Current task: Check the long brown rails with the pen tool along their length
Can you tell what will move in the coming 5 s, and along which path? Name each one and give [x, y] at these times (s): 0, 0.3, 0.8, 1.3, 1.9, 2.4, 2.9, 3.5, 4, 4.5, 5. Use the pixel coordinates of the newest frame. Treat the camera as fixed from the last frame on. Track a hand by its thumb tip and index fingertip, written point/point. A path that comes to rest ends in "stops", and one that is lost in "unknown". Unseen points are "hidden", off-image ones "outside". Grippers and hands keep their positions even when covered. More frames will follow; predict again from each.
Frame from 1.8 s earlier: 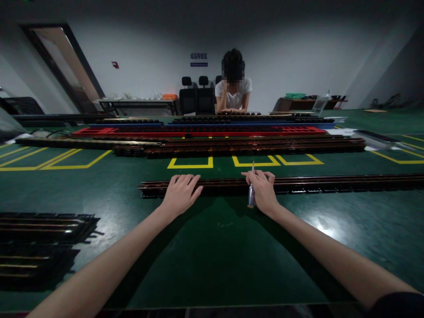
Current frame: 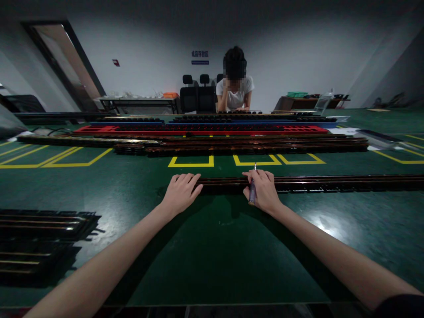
purple pen tool: [253, 188] [253, 188] [259, 189] [242, 190] [206, 181] [199, 182] [206, 179] [205, 180] [205, 180] [207, 179] [211, 177]
bundle of long brown rails: [301, 185] [302, 184] [285, 185] [271, 186] [261, 187] [262, 186] [265, 184] stops
left hand: [202, 184]/[200, 175] [202, 184]/[200, 176] [184, 173]/[188, 180] [180, 174]/[181, 182] stops
right hand: [248, 187]/[248, 185] [244, 185]/[247, 185] [249, 182]/[247, 182] [220, 182]/[214, 180] [186, 183]/[189, 184] [182, 184]/[184, 185] [188, 181]/[190, 183] [187, 182]/[189, 186] [186, 182]/[188, 184] [187, 181]/[190, 183] [190, 179]/[195, 182]

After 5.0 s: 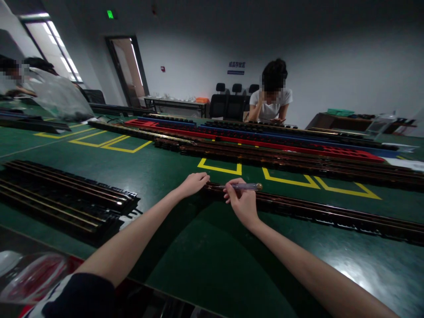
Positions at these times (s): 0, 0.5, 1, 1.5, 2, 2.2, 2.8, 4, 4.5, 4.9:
purple pen tool: [244, 186] [253, 187] [249, 189] [259, 189] [256, 189] [257, 188] [256, 185] [256, 186] [255, 184] [253, 183]
left hand: [209, 176]/[208, 184] [215, 183]/[215, 182] [218, 195]/[213, 188] stops
right hand: [224, 184]/[226, 187] [233, 183]/[234, 186] [229, 186]/[230, 190] [239, 185]/[239, 190] [235, 187]/[237, 190] [236, 186]/[238, 188] [238, 185]/[241, 185] [237, 185]/[239, 187] stops

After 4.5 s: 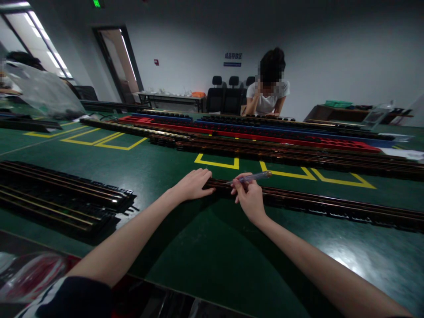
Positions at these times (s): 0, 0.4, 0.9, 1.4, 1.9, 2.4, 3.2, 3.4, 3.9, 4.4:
left hand: [214, 188]/[209, 183] [213, 189]/[209, 182] [214, 189]/[209, 182] [210, 187]/[205, 181] [205, 185]/[211, 178] [200, 181]/[208, 179] [214, 188]/[210, 178] stops

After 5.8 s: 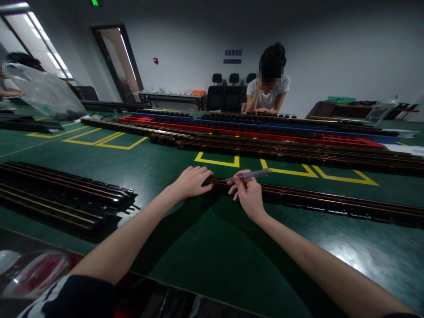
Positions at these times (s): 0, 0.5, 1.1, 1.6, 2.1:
left hand: [212, 184]/[211, 177] [202, 181]/[212, 175] [200, 182]/[212, 176] [214, 187]/[212, 177] [216, 186]/[212, 176]

